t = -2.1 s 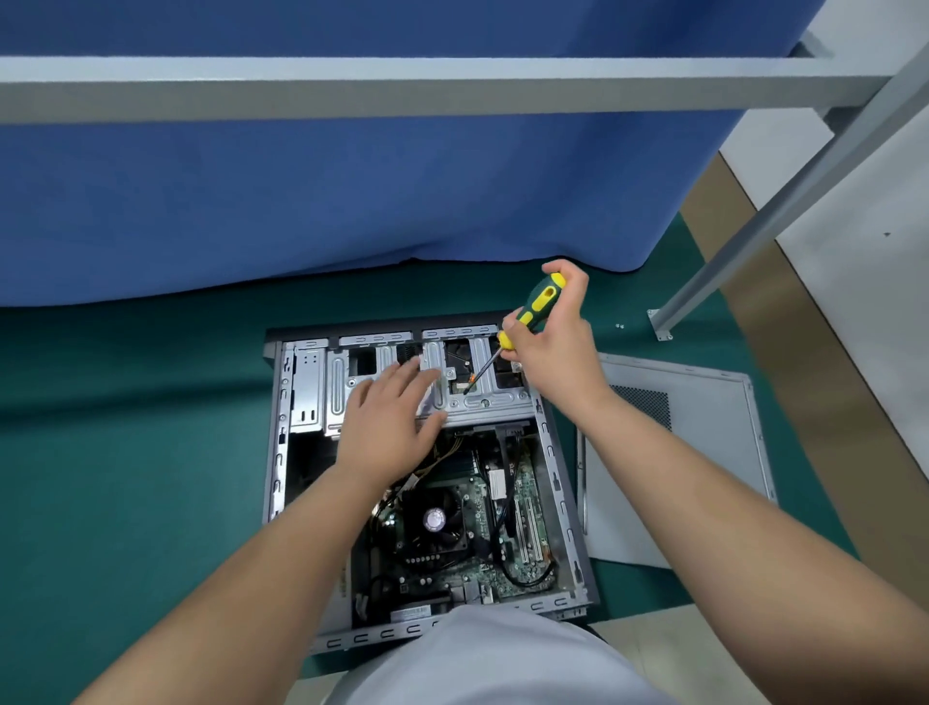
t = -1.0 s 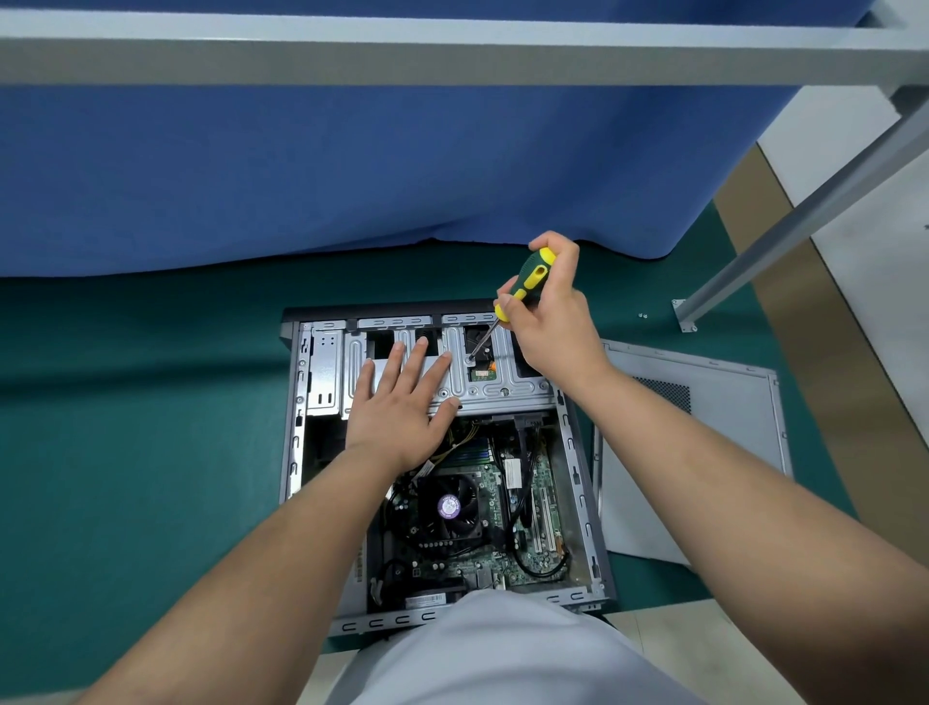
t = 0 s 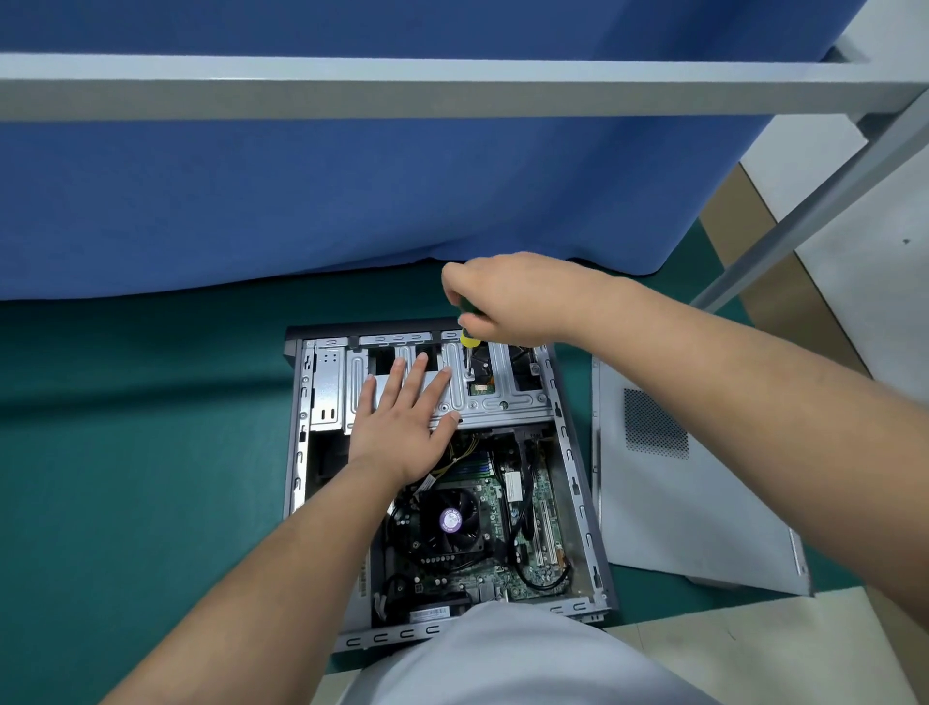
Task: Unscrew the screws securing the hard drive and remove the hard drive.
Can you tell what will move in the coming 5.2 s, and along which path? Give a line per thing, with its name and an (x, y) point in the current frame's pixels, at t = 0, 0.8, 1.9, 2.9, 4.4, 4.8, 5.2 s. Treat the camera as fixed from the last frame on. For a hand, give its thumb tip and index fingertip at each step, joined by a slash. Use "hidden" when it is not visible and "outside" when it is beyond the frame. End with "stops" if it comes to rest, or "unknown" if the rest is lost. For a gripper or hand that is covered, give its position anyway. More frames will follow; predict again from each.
green and yellow screwdriver: (470, 333) (484, 326) (480, 331) (481, 330) (494, 329) (503, 326) (515, 325)
left hand: (453, 408)/(442, 362) (453, 407)/(443, 363) (482, 430)/(439, 363) stops
right hand: (464, 311)/(466, 297) (462, 281)/(498, 271) (463, 305)/(486, 286) (483, 324)/(470, 307) (484, 308)/(492, 296) (508, 316)/(501, 309) (527, 317)/(522, 309)

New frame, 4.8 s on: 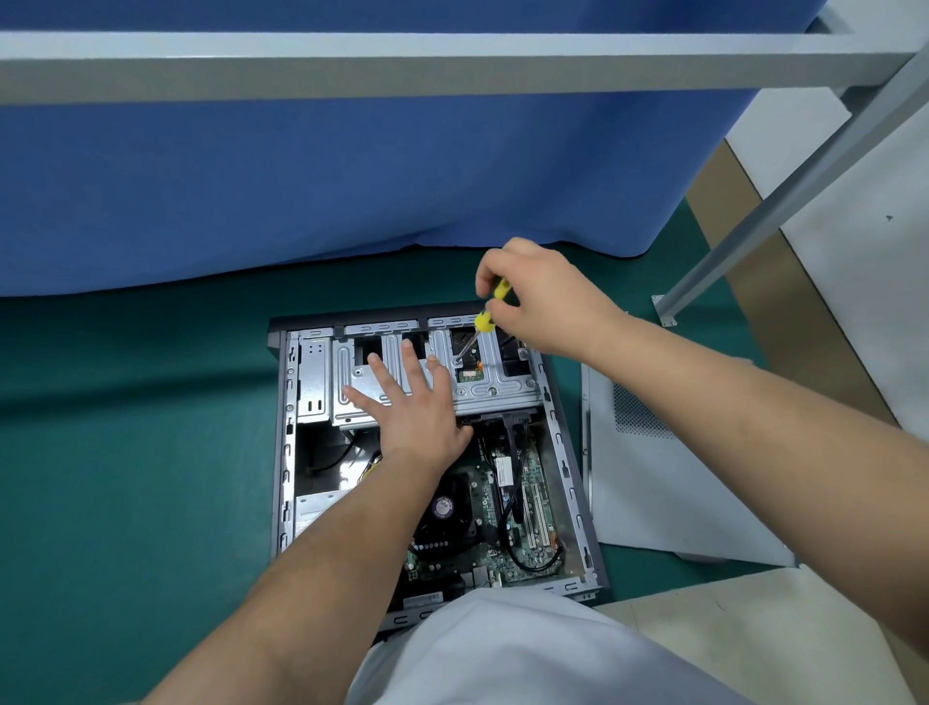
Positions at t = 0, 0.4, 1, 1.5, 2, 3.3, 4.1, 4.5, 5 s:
green and yellow screwdriver: (488, 314) (500, 312) (493, 308) (514, 360) (512, 357) (583, 344) (620, 335) (652, 324) (635, 306)
small silver screw: (457, 358) (458, 355) hidden hidden hidden (538, 346) (596, 332) (608, 326) (619, 319)
left hand: (470, 426)/(424, 359) (471, 425)/(424, 358) (469, 426)/(423, 359) (467, 424)/(423, 357) (467, 423)/(422, 358) (544, 339)/(555, 350) (570, 318)/(576, 331) (545, 317)/(530, 285) (539, 319)/(527, 289)
right hand: (493, 303)/(485, 296) (512, 303)/(506, 296) (490, 326)/(487, 314) (460, 358)/(464, 357) (462, 358)/(468, 353) (543, 347)/(546, 344) (606, 330)/(611, 337) (648, 331)/(651, 333) (631, 313)/(634, 313)

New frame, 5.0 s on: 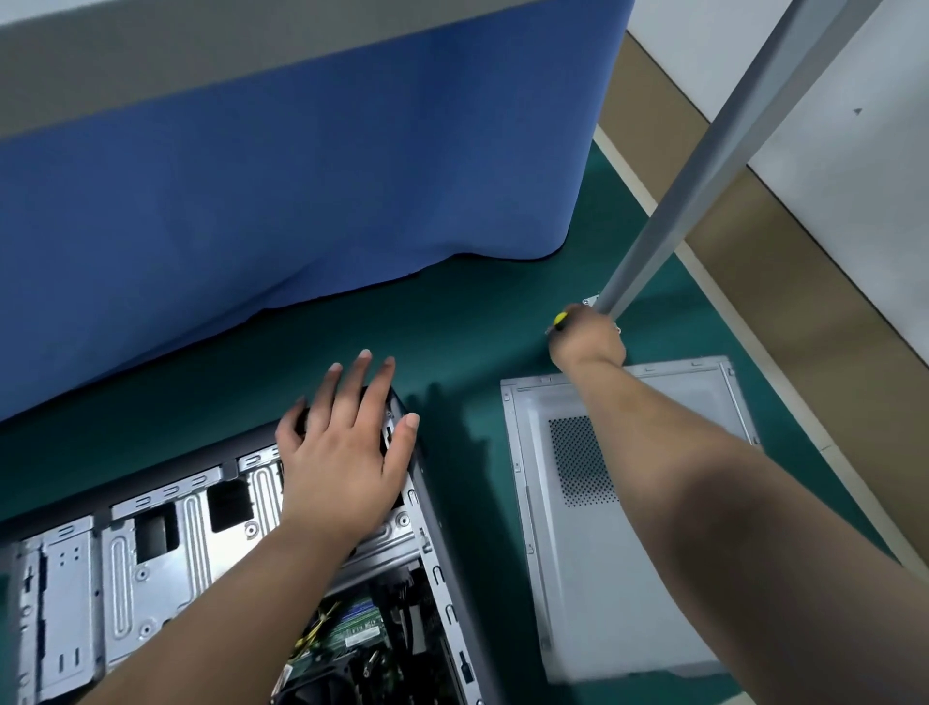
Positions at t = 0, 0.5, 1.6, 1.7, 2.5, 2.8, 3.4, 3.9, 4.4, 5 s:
green and yellow screwdriver: (562, 321) (563, 326) (427, 460) (409, 475) (404, 423) (394, 419) (331, 463) (328, 475) (322, 492) (323, 480)
small silver screw: (536, 357) (554, 335) (554, 335) (554, 335) hidden hidden hidden hidden hidden hidden
small silver screw: hidden hidden hidden hidden (388, 480) (388, 480) (373, 496) (374, 492) (369, 499) (367, 499)
left hand: (401, 414)/(382, 365) (401, 412)/(380, 364) (385, 548)/(392, 552) (372, 559)/(380, 559) (322, 576)/(343, 495) (321, 576)/(343, 497) (323, 574)/(357, 489) (335, 567)/(365, 482) (348, 565)/(341, 472) (347, 566)/(351, 471)
right hand: (558, 332)/(563, 330) (561, 338)/(569, 336) (396, 443)/(429, 342) (380, 478)/(408, 367) (396, 429)/(409, 356) (390, 426)/(401, 354) (272, 432)/(357, 392) (291, 449)/(320, 399) (284, 468)/(306, 416) (257, 433)/(324, 386)

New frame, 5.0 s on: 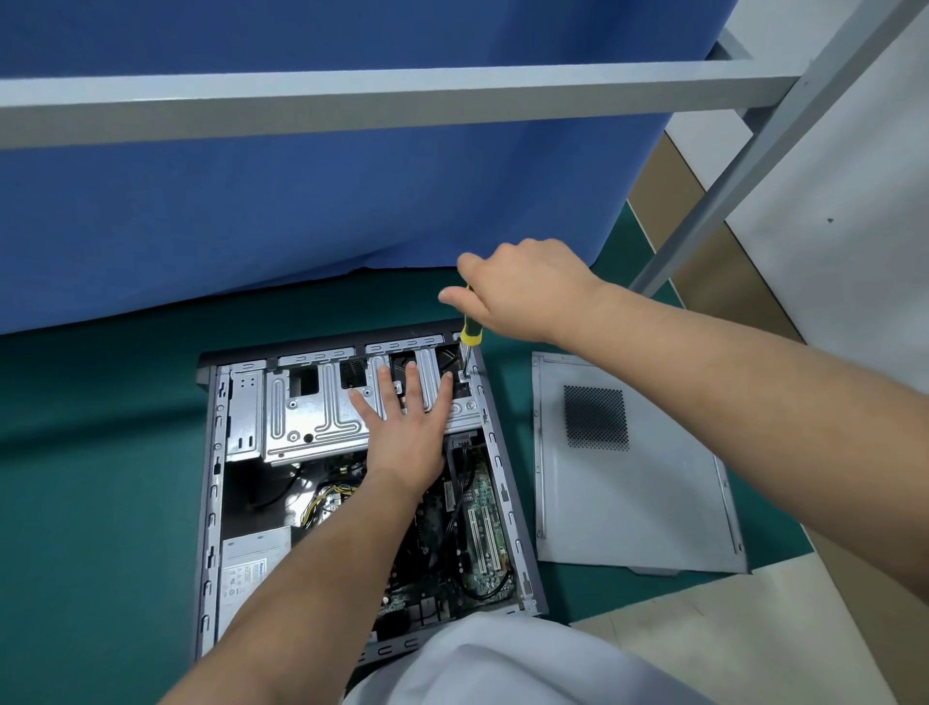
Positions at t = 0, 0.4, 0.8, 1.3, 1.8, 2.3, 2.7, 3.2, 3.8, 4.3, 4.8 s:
green and yellow screwdriver: (472, 329) (469, 328) (478, 326) (478, 323) (471, 330) (476, 333) (478, 332) (484, 326) stops
right hand: (449, 292)/(483, 278) (466, 318)/(468, 297) (475, 325)/(470, 299) (460, 296)/(486, 281) (476, 330)/(458, 306) (463, 314)/(457, 283) (473, 315)/(459, 282) (486, 325)/(480, 249) (492, 317)/(490, 252) stops

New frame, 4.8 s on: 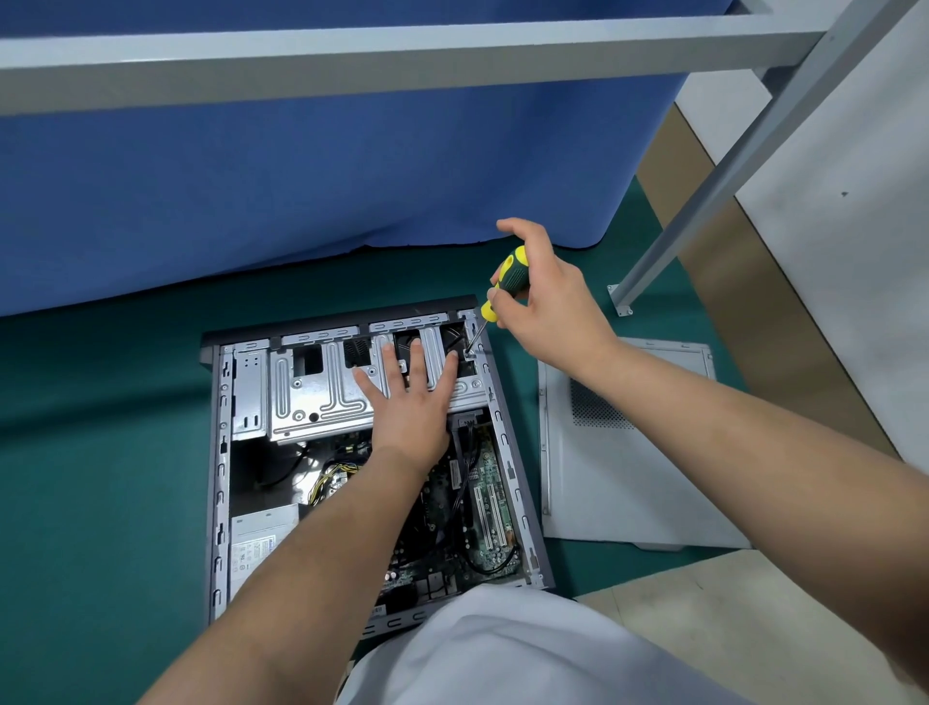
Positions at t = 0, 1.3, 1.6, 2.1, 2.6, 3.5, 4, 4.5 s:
green and yellow screwdriver: (496, 301) (520, 303) (543, 307) (536, 340) (530, 361) (620, 346) (587, 300) (613, 296)
small silver screw: (469, 350) (446, 364) (451, 361) (471, 348) (502, 354) hidden hidden hidden
left hand: (425, 416)/(446, 348) (442, 374)/(447, 362) (443, 372)/(444, 365) (475, 349)/(479, 357) (507, 345)/(505, 360) (489, 329)/(492, 314) stops
right hand: (498, 291)/(502, 228) (523, 278)/(555, 237) (552, 272)/(564, 278) (497, 358)/(506, 353) (503, 366)/(509, 361) (600, 324)/(600, 326) (584, 311)/(583, 310) (596, 294)/(604, 299)

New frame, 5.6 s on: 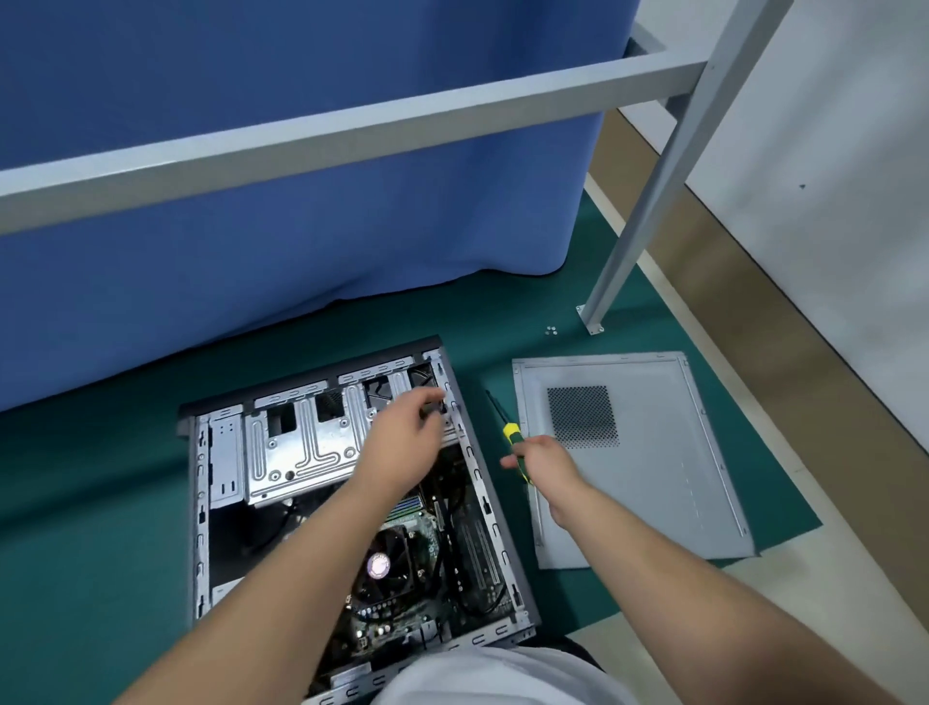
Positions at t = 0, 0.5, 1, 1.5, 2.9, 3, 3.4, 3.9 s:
green and yellow screwdriver: (512, 433) (507, 459) (504, 468) hidden hidden hidden hidden hidden
hard drive with green circuit board: (380, 397) (380, 397) (380, 397) (380, 397) (418, 518) (408, 522) (353, 537) (334, 508)
left hand: (437, 412)/(447, 388) (369, 479)/(369, 429) (371, 498)/(367, 428) (361, 501)/(367, 457) (398, 541)/(400, 534) (387, 550)/(390, 543) (338, 587)/(338, 574) (308, 559)/(302, 548)
right hand: (518, 450)/(516, 446) (524, 478)/(520, 471) (506, 458)/(514, 450) (425, 488)/(441, 484) (462, 568)/(475, 571) (453, 566)/(464, 551) (404, 554)/(416, 544) (391, 539)/(393, 545)

